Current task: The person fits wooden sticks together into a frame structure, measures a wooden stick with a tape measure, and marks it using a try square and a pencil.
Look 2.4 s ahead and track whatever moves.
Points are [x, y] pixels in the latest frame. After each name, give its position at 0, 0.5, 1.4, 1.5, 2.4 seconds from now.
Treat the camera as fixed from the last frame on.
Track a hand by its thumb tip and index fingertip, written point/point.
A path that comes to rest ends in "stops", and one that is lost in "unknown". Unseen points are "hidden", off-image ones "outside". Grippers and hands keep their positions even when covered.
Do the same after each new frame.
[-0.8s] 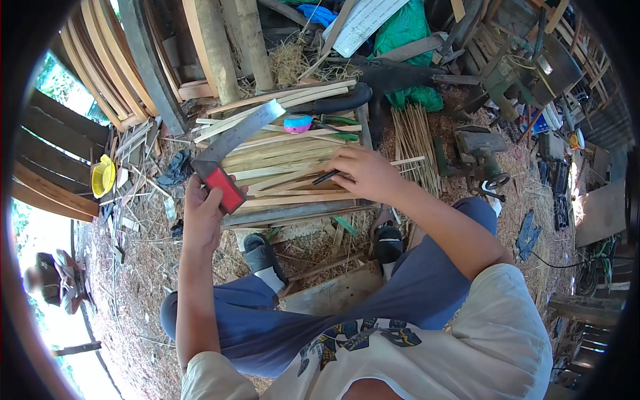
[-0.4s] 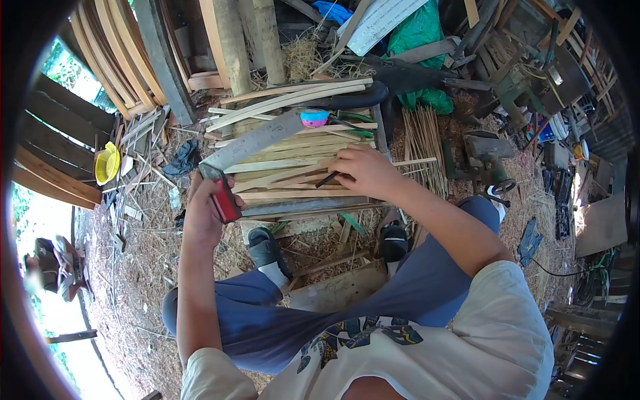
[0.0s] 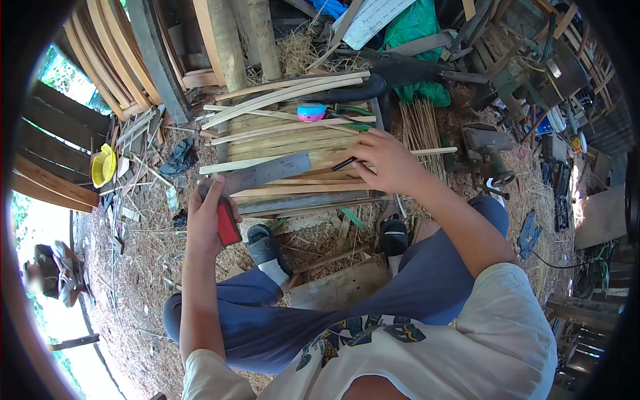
try square with red handle: [240, 182] [247, 192] [247, 196] [246, 196] [249, 189]
black pencil: [345, 163] [356, 178] [351, 176] [349, 177] [342, 178]
long thin pale wooden stick: [328, 163] [333, 175] stops
left hand: [219, 175]/[224, 186] [230, 185]/[228, 188] [230, 191]/[229, 189] [232, 191]/[231, 187] [257, 198]/[239, 182]
right hand: [358, 164]/[352, 155] [370, 177]/[363, 170] [366, 178]/[362, 172] [363, 178]/[359, 172] [354, 179]/[350, 172]

